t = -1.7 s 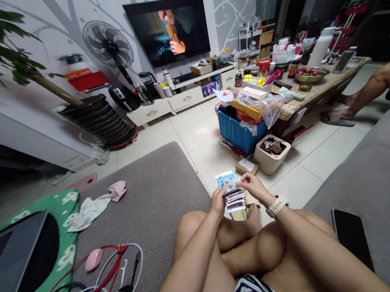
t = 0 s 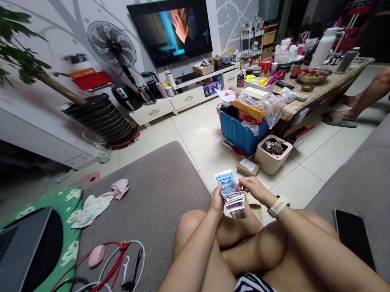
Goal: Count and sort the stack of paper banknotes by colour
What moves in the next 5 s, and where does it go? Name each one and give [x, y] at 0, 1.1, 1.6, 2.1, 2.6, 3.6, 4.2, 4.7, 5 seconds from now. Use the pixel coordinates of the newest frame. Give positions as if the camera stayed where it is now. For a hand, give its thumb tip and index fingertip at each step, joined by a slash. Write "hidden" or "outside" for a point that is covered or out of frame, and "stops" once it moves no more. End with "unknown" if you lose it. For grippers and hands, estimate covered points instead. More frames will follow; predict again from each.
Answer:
left hand: [223, 183]/[227, 184] [231, 188]/[232, 186] [225, 184]/[230, 186] stops
right hand: [238, 179]/[238, 191] [237, 181]/[242, 185] [237, 182]/[242, 186] [236, 183]/[240, 186] [237, 183]/[240, 186] [237, 182]/[239, 183] stops

